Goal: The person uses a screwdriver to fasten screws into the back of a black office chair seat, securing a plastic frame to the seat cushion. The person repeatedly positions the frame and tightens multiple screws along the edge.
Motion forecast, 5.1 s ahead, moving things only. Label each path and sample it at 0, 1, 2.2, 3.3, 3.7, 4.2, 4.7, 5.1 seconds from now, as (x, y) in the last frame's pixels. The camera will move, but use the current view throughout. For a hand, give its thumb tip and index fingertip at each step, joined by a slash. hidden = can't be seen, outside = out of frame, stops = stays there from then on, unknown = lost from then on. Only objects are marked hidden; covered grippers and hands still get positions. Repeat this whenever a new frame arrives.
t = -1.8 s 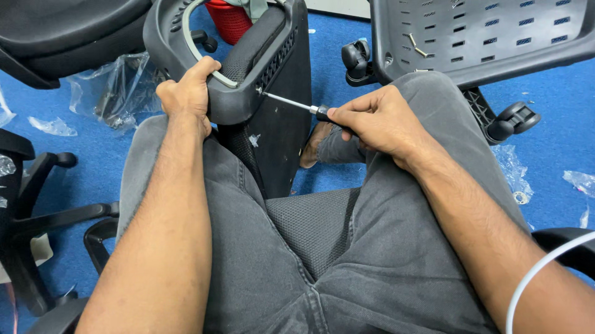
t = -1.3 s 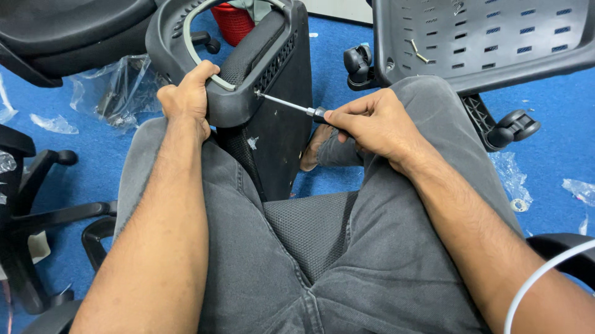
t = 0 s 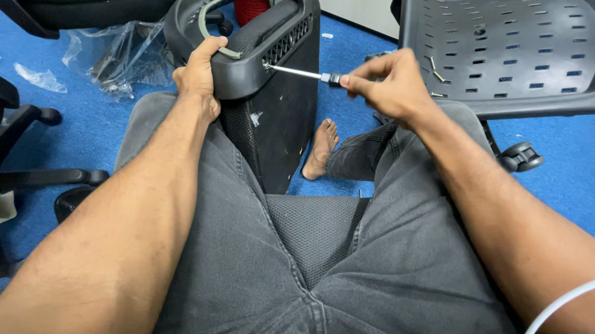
black-handled screwdriver: (333, 80) (358, 123) (373, 102) (325, 124) (324, 121) (318, 101) (319, 115) (319, 109)
black chair seat cushion with plastic armrest frame: (271, 95) (295, 98) (300, 92) (273, 92) (271, 95) (264, 89) (267, 95) (269, 95)
left hand: (219, 38)/(220, 55) (256, 66)/(226, 76) (302, 121)/(258, 66) (257, 20)/(228, 45) (224, 53)/(209, 72) (192, 31)/(148, 35) (198, 36)/(161, 42) (199, 37)/(163, 46)
right hand: (348, 79)/(350, 83) (371, 138)/(370, 123) (386, 114)/(378, 89) (332, 137)/(331, 135) (331, 134)/(326, 128) (328, 116)/(326, 94) (330, 120)/(322, 125) (335, 118)/(332, 115)

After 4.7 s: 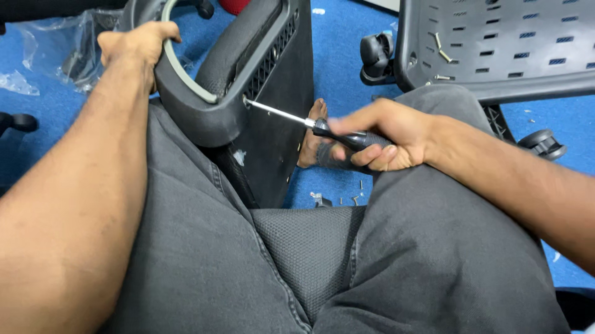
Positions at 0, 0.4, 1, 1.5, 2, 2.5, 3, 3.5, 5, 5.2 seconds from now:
black-handled screwdriver: (320, 127) (320, 118) (324, 111) (326, 116) (318, 133) (314, 107) (331, 95) (345, 74) (358, 112) (357, 115)
black chair seat cushion with plastic armrest frame: (260, 97) (262, 98) (261, 100) (261, 100) (259, 103) (257, 99) (260, 92) (263, 86) (285, 82) (281, 91)
left hand: (175, 36)/(133, 46) (176, 38)/(136, 50) (178, 39)/(126, 50) (176, 38)/(125, 49) (174, 41)/(131, 53) (173, 44)/(131, 57) (143, 11)/(148, 1) outside/(212, 6) (268, 66)/outside (272, 62)/(221, 0)
right hand: (334, 133)/(324, 138) (339, 129)/(335, 124) (350, 129)/(350, 117) (353, 130)/(353, 120) (340, 140)/(338, 146) (337, 120)/(334, 98) (354, 92)/(353, 101) (365, 92)/(363, 81) (375, 117)/(378, 106) (372, 121)/(374, 108)

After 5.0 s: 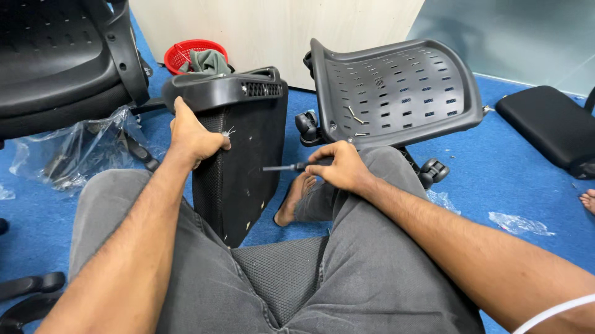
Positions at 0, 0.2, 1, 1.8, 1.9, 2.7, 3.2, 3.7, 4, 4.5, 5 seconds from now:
black-handled screwdriver: (298, 167) (298, 169) (300, 158) (321, 158) (320, 160) (292, 182) (302, 181) (325, 170) (308, 182) (305, 170) (305, 172)
black chair seat cushion with plastic armrest frame: (242, 153) (239, 160) (224, 182) (248, 202) (251, 200) (234, 207) (227, 205) (240, 191) stops
left hand: (227, 144)/(177, 100) (229, 141)/(190, 107) (218, 155)/(207, 98) (278, 178)/(237, 146) (267, 184)/(238, 151) (224, 207)/(214, 172) (194, 210)/(181, 192) (240, 183)/(206, 124) (275, 171)/(255, 133) (259, 171)/(255, 134) (258, 168)/(255, 135)
right hand: (310, 169)/(312, 161) (308, 172)/(309, 163) (311, 162)/(314, 157) (317, 149)/(309, 137) (316, 152)/(310, 138) (288, 190)/(284, 176) (300, 172)/(305, 158) (338, 162)/(334, 167) (319, 183)/(311, 194) (307, 177)/(309, 184) (311, 177)/(313, 187)

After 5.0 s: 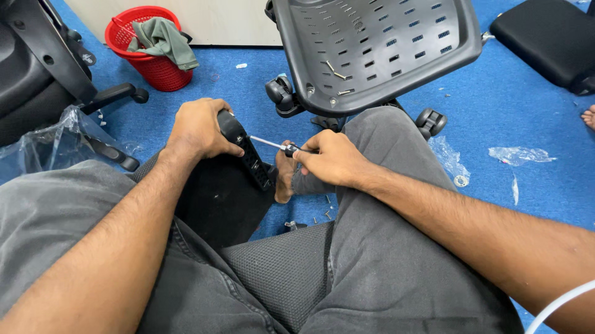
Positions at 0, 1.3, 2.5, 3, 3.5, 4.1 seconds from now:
black-handled screwdriver: (290, 150) (286, 164) (285, 162) (283, 165) (280, 165) (278, 151)
left hand: (237, 154)/(226, 116) (240, 154)/(222, 119) (220, 106)/(206, 116) (221, 106)/(208, 116) (217, 105)/(204, 114) (215, 104)/(203, 113)
right hand: (297, 156)/(302, 166) (286, 178)/(296, 175) (286, 169)/(289, 175) (282, 157)/(284, 174) (281, 160)/(277, 178) (289, 163)/(293, 148)

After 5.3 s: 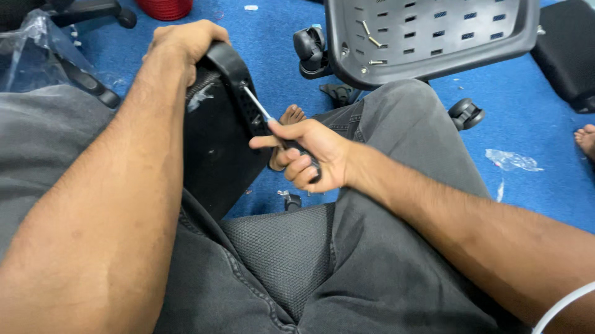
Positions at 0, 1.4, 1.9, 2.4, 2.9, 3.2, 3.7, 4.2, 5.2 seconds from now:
black-handled screwdriver: (278, 132) (278, 124) (286, 124) (292, 118) (291, 120) (293, 114) (282, 121) (287, 105) (281, 112)
black chair seat cushion with plastic armrest frame: (221, 135) (210, 136) (209, 137) (213, 144) (218, 149) (219, 143) (210, 144) (211, 141) (210, 138)
left hand: (225, 42)/(207, 53) (211, 42)/(197, 53) (212, 45)/(192, 60) (243, 68)/(227, 54) (247, 68)/(229, 59) (243, 66)/(227, 58) (224, 52)/(218, 47) (223, 43)/(214, 41) (225, 38)/(215, 41)
right hand: (272, 127)/(261, 149) (286, 119)/(282, 134) (285, 112)/(290, 134) (292, 104)/(300, 130) (301, 133)/(300, 126) (298, 128)/(301, 113) (287, 120)/(286, 137) (296, 122)/(297, 107) (287, 124)/(296, 118)

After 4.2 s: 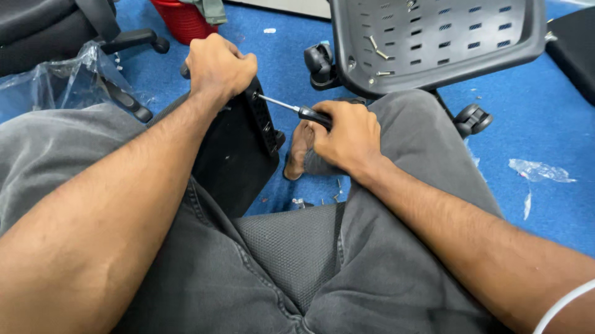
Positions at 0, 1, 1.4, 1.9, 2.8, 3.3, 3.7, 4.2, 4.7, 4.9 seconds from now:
black-handled screwdriver: (305, 113) (299, 120) (289, 128) (293, 117) (301, 114) (298, 117) (306, 115) (306, 114) (309, 104) (304, 103)
left hand: (246, 59)/(238, 58) (248, 55)/(239, 58) (245, 55)/(236, 57) (247, 51)/(237, 53) (251, 57)/(244, 58) (244, 53)/(236, 56) (246, 58)/(237, 57) (242, 54)/(231, 54) (250, 70)/(238, 63) (252, 120)/(235, 73)
right hand: (313, 129)/(314, 115) (305, 131)/(313, 126) (291, 126)/(293, 146) (295, 129)/(306, 136) (304, 126)/(312, 117) (304, 119)/(311, 130) (314, 108)/(311, 125) (313, 118)/(316, 132) (314, 106)/(317, 122) (309, 113)/(313, 123)

